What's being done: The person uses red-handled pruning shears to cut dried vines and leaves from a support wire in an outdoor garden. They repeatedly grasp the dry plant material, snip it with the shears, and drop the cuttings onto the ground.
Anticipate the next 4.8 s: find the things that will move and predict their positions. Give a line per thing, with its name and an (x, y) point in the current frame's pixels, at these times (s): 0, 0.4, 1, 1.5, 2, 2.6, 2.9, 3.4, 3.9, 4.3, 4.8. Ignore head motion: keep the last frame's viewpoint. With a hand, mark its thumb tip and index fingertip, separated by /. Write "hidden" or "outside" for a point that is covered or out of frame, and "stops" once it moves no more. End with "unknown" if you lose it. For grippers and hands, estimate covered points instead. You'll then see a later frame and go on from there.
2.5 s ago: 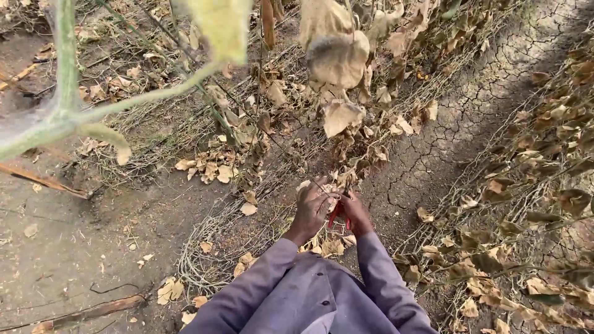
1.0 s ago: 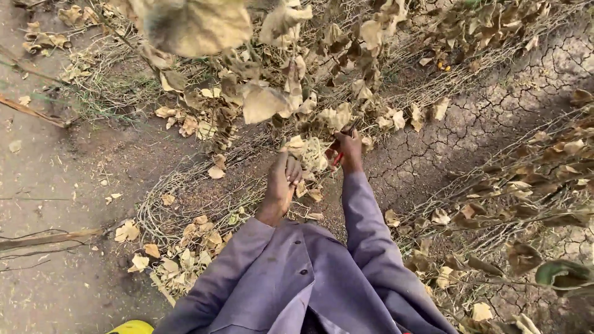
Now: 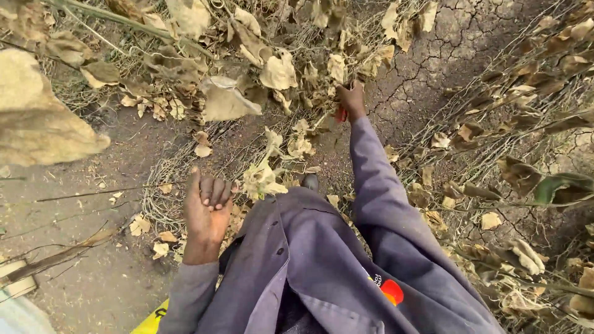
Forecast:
red-handled pruning shears: (342, 109) (316, 144) (289, 176) (308, 145) (309, 135) (311, 124) (309, 132) (318, 141) (338, 126) (339, 122) (332, 140)
dried vine with brown leaves: (283, 158) (285, 148) (291, 140) (308, 114) (308, 108) (308, 100) (300, 112) (307, 112) (312, 103) (333, 93) (315, 90)
thin black support string: (121, 190) (132, 159) (161, 168) (173, 182) (187, 179) (158, 177) hidden hidden hidden hidden (173, 111)
left hand: (197, 172)/(203, 202) (222, 141)/(240, 149) (255, 147)/(265, 154) (270, 157)/(277, 183) (279, 160)/(283, 190) (259, 158)/(255, 185) (239, 147)/(238, 169) (267, 128)/(271, 127) (323, 124)/(317, 116) (310, 92)/(314, 97) (283, 88)/(294, 101)
right hand: (333, 94)/(340, 91) (307, 143)/(311, 138) (281, 149)/(289, 153) (309, 127)/(310, 129) (308, 115)/(323, 117) (316, 103)/(335, 105) (313, 118)/(318, 116) (315, 129)/(315, 130) (326, 114)/(321, 115) (331, 108)/(326, 112) (319, 132)/(318, 132)

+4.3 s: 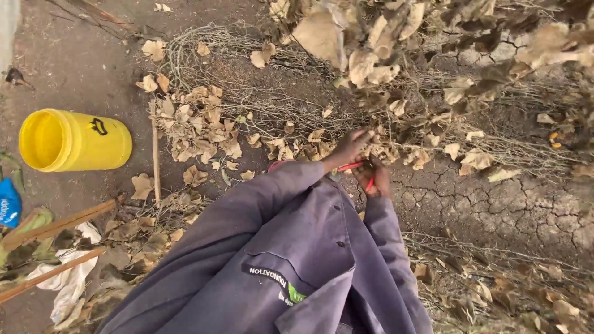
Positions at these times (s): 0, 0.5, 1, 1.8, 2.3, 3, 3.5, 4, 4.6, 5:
red-handled pruning shears: (363, 171) (344, 178) (354, 167) (367, 166) (358, 177) (316, 130) (291, 140) (265, 62) (265, 28) (301, 80)
dried vine with brown leaves: (385, 148) (375, 131) (371, 143) (385, 155) (368, 147) (303, 131) (282, 140) stops
wilted vine with pale green leaves: hidden hidden hidden hidden hidden hidden hidden outside (216, 48) (247, 54)
thin black support string: hidden (271, 21) (258, 27) (295, 78) hidden hidden hidden hidden hidden hidden
left hand: (372, 132)/(371, 135) (361, 104)/(355, 122) (356, 109)/(348, 125) (344, 97)/(346, 106) (268, 91)/(276, 103) outside unknown
right hand: (371, 155)/(365, 154) (342, 163)/(342, 160) (355, 154)/(350, 159) (364, 164)/(359, 184) (368, 160)/(354, 157) (328, 112)/(319, 111) (308, 130)/(300, 124) (248, 37)/(256, 35) (242, 22)/(246, 20) (290, 73)/(296, 66)

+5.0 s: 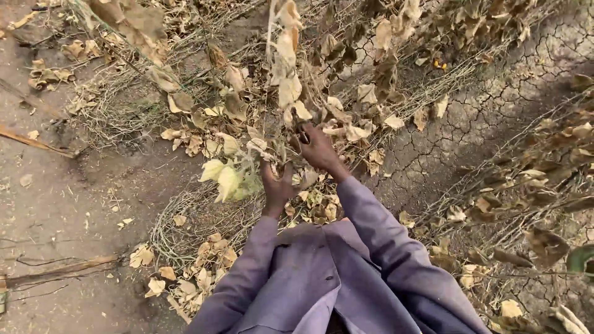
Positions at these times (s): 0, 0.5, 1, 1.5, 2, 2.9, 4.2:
red-handled pruning shears: (303, 136) (333, 85) (303, 165) (309, 169) (312, 179) (382, 161) (385, 152)
wilted vine with pale green leaves: (252, 158) (251, 164) (254, 170) (263, 160) (285, 181) (284, 199) (339, 174)
left hand: (289, 163)/(262, 156) (270, 168)/(246, 155) (281, 179)/(269, 174) (280, 158)/(272, 163) (278, 137)/(296, 138) (209, 170)/(213, 209) (118, 141)/(125, 191)
right hand: (293, 138)/(292, 133) (323, 65)/(334, 79) (294, 171)/(296, 167) (311, 154)/(306, 161) (310, 164)/(316, 165) (393, 154)/(392, 154) (375, 157)/(380, 151)

